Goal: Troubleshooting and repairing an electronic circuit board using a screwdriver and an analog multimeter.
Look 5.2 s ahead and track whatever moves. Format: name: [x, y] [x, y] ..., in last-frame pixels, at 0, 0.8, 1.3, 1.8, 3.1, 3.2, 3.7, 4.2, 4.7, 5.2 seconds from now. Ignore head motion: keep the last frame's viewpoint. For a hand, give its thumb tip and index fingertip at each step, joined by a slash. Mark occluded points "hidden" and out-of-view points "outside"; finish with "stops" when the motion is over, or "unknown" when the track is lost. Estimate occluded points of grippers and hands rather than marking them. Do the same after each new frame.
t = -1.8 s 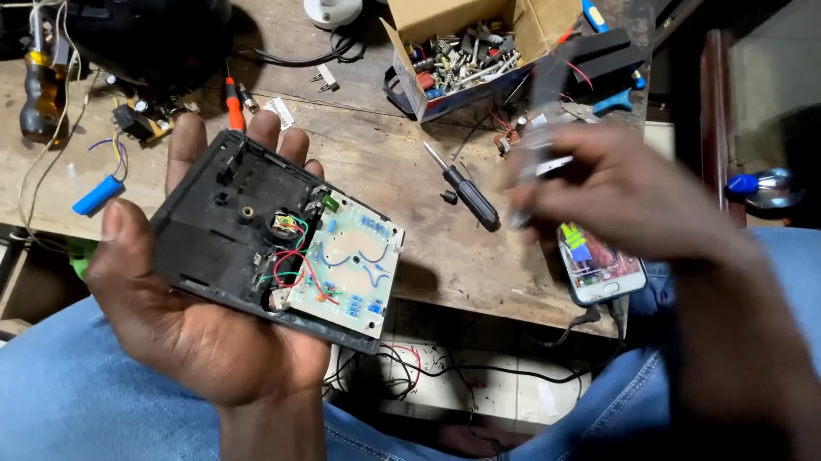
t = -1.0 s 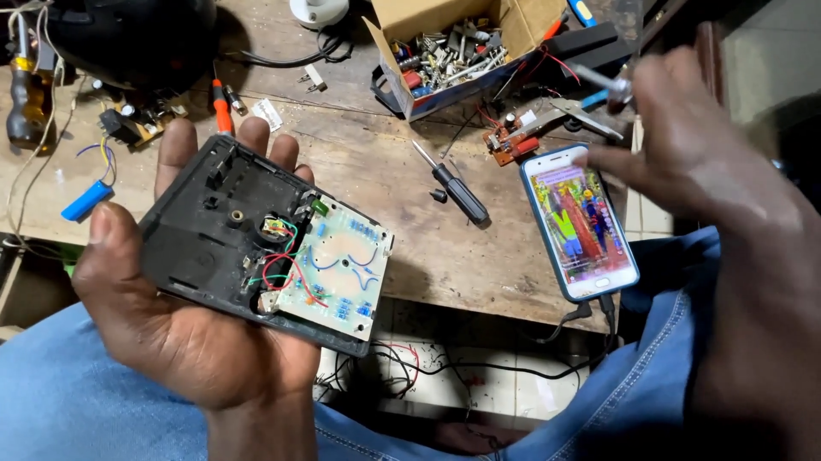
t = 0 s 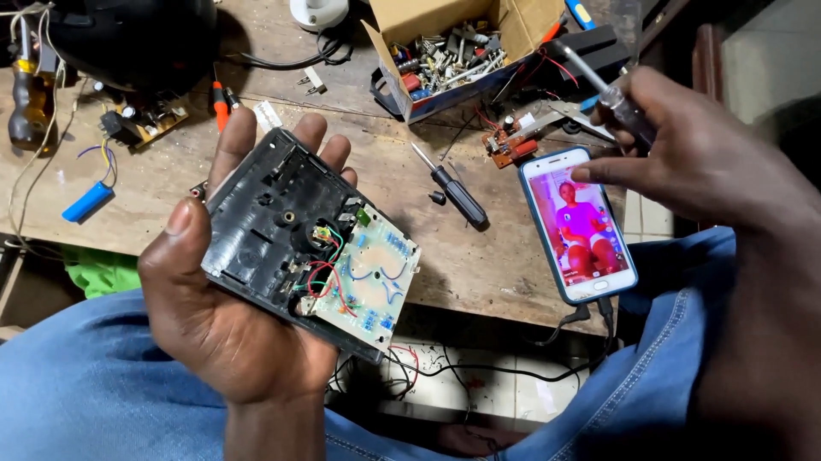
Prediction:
black plastic device casing with circuit board: [305, 243] [324, 249] [355, 254] [383, 264] [357, 272] [356, 275] [362, 276] [349, 276] [351, 284] [360, 279]
clear-handled tester screwdriver: [616, 102] [591, 111] [579, 108] [571, 146] [545, 206] [539, 205] [523, 244] [545, 202] [544, 214] [519, 249]
left hand: [185, 223]/[252, 112] [187, 218]/[271, 112] [232, 222]/[309, 118] [253, 233]/[352, 131] [278, 277]/[346, 126] [285, 281]/[344, 127] [328, 289]/[345, 130] [287, 295]/[347, 128] [288, 310]/[346, 139] [303, 289]/[349, 137]
right hand: [586, 183]/[629, 141] [600, 134]/[593, 88] [637, 93]/[589, 83] [502, 179]/[534, 126] [462, 228]/[480, 190] [466, 229]/[478, 194] [442, 250]/[440, 222] [474, 226]/[484, 196] [462, 243]/[484, 208] [436, 260]/[441, 226]

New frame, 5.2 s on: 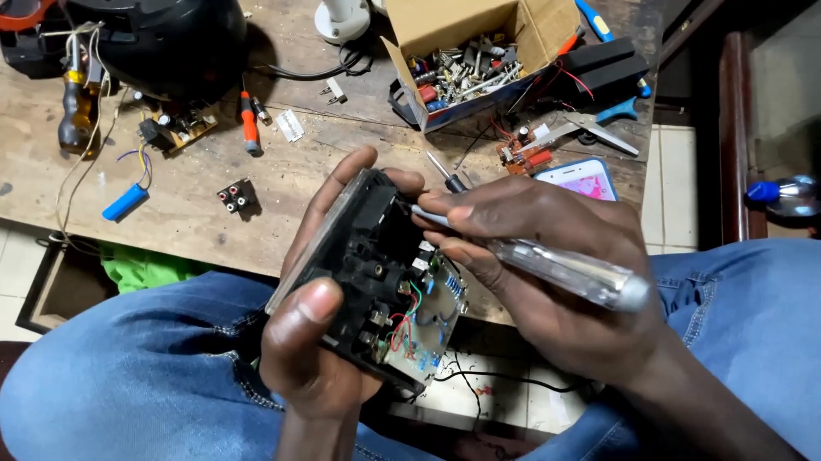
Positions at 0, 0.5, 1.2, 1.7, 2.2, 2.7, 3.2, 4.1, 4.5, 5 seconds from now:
black plastic device casing with circuit board: [378, 282] [388, 266] [426, 242] [431, 256] [442, 267] [405, 240] [391, 203] [354, 214] [363, 221] [380, 227]
clear-handled tester screwdriver: [532, 257] [652, 221] [535, 200] [517, 196] [616, 141] [528, 212] [540, 194] [468, 208] [441, 218] [464, 225]
left hand: [327, 288]/[372, 147] [287, 254]/[355, 137] [387, 226]/[362, 168] [407, 221]/[377, 180] [404, 220]/[387, 187] [389, 219]/[377, 184] [403, 246]/[372, 180] [386, 218]/[339, 169] [326, 209]/[350, 153] [343, 214]/[383, 171]
right hand: [451, 266]/[457, 234] [549, 206]/[555, 187] [480, 237]/[468, 215] [467, 235]/[457, 222] [557, 135]/[509, 151] [465, 226]/[465, 191] [546, 204]/[530, 173] [477, 225]/[449, 197] [457, 250]/[428, 206] [465, 247]/[415, 195]

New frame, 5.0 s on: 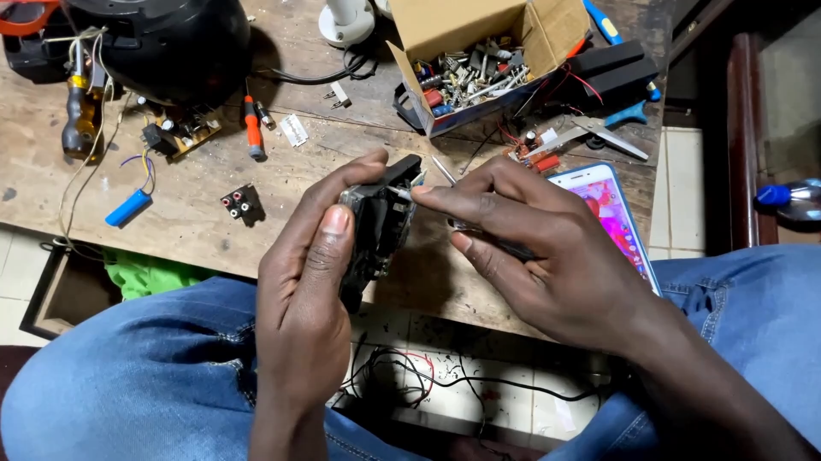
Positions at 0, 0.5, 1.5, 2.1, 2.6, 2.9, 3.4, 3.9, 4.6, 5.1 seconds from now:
black plastic device casing with circuit board: [378, 230] [413, 220] [396, 229] [390, 230] [405, 227] [401, 227] [419, 227] [437, 253] [419, 282] [409, 284]
clear-handled tester screwdriver: [464, 227] [492, 233] [412, 203] [402, 208] [433, 215] [451, 219] [483, 227] [495, 231] [487, 226] [477, 226]
left hand: [341, 217]/[381, 173] [398, 219]/[425, 192] [372, 219]/[402, 182] [360, 225]/[383, 182] [401, 246]/[412, 198] [403, 243]/[413, 199] [408, 249]/[413, 190] [421, 316]/[416, 205] [341, 271]/[403, 219] [316, 238]/[383, 217]
right hand: [465, 249]/[415, 197] [499, 255]/[435, 206] [478, 258]/[418, 206] [470, 263]/[414, 214] [513, 276]/[424, 222] [485, 276]/[407, 219] [457, 240]/[424, 211] [466, 258]/[451, 220] [448, 294]/[449, 224] [453, 280]/[441, 213]

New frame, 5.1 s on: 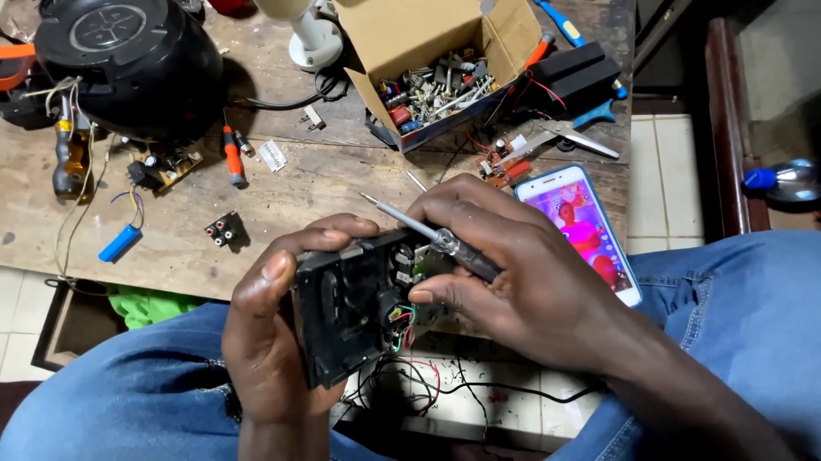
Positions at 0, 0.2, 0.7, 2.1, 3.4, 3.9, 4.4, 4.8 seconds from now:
black plastic device casing with circuit board: [375, 302] [377, 301] [380, 299] [377, 264] [373, 238] [370, 241] [332, 253] [361, 268]
clear-handled tester screwdriver: [441, 239] [443, 238] [446, 236] [468, 225] [446, 224] [456, 221] [431, 249] [422, 231]
left hand: [278, 265]/[343, 239] [279, 258]/[341, 233] [283, 243]/[347, 218] [211, 230]/[313, 183] [395, 260]/[265, 204] [397, 260]/[273, 220] [258, 253]/[255, 146] [261, 225]/[330, 147]
right hand: [421, 295]/[405, 229] [420, 296]/[404, 230] [420, 290]/[404, 229] [428, 343]/[437, 244] [437, 289]/[431, 254] [435, 284]/[430, 249] [409, 316]/[400, 205] [445, 263]/[409, 204]

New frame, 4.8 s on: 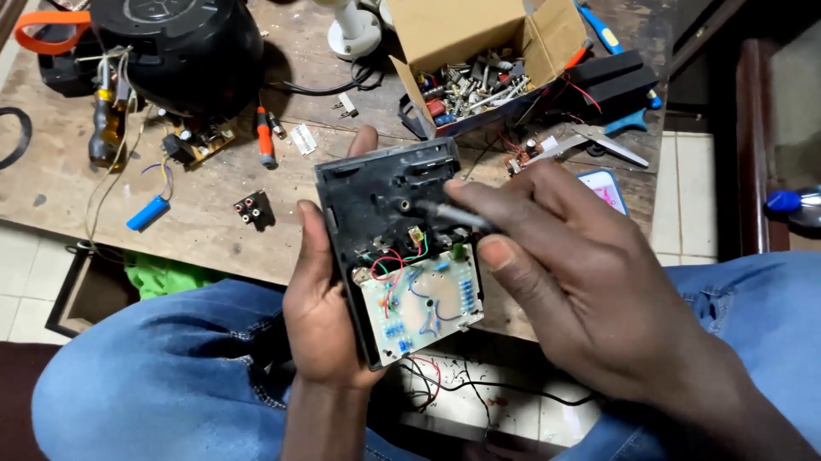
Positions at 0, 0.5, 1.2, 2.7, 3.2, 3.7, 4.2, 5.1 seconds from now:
black plastic device casing with circuit board: [400, 254] [417, 264] [387, 254] [357, 257] [358, 259] [348, 251] [338, 243] [333, 236]
clear-handled tester screwdriver: [468, 219] [422, 249] hidden [488, 219] [494, 211] [452, 267] [447, 269] [456, 268]
left hand: [311, 203]/[378, 134] [342, 215]/[397, 134] [501, 348]/[399, 168] [228, 215]/[309, 142] [231, 219]/[321, 143] [241, 210]/[308, 168] [333, 247]/[308, 168] [347, 257]/[287, 164]
right hand: [491, 251]/[455, 193] [459, 289]/[434, 245] [495, 324]/[412, 277] [470, 252]/[458, 204] [467, 239]/[464, 212] [438, 281]/[429, 253] [430, 288]/[415, 252] [438, 291]/[428, 267]

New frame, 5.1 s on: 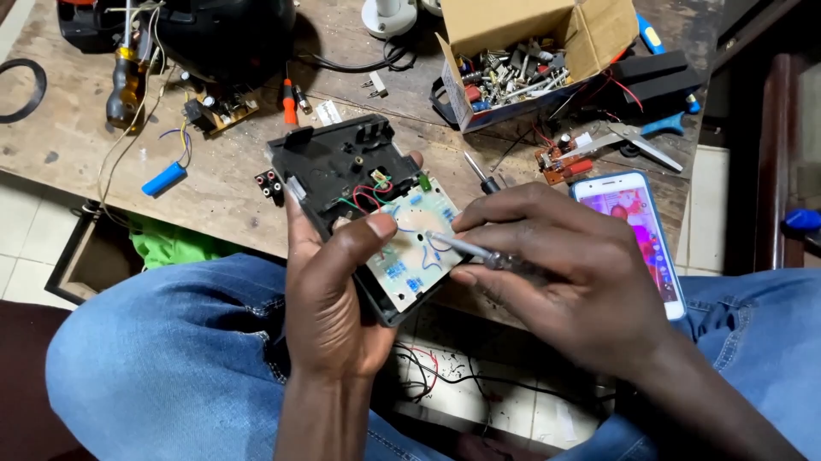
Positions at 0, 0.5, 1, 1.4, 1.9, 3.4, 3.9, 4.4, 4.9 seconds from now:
black plastic device casing with circuit board: [367, 215] [372, 198] [410, 167] [413, 169] [428, 162] [449, 155] [448, 151] [269, 128] [253, 161]
clear-handled tester screwdriver: [490, 257] [528, 213] [584, 193] [575, 205] [551, 204] [572, 192] [570, 176] [457, 215] [455, 223]
left hand: [384, 237]/[321, 137] [382, 224]/[281, 113] [408, 216]/[369, 160] [412, 215]/[356, 140] [454, 218]/[378, 128] [460, 233]/[400, 130] [446, 227]/[380, 117] [239, 201]/[268, 158] [200, 210]/[268, 130]
right hand: [469, 280]/[461, 254] [491, 258]/[498, 235] [498, 259]/[542, 192] [507, 243]/[536, 195] [504, 231]/[505, 193] [528, 215]/[527, 184] [543, 191]/[532, 181] [470, 234]/[462, 212] [475, 220]/[466, 211]

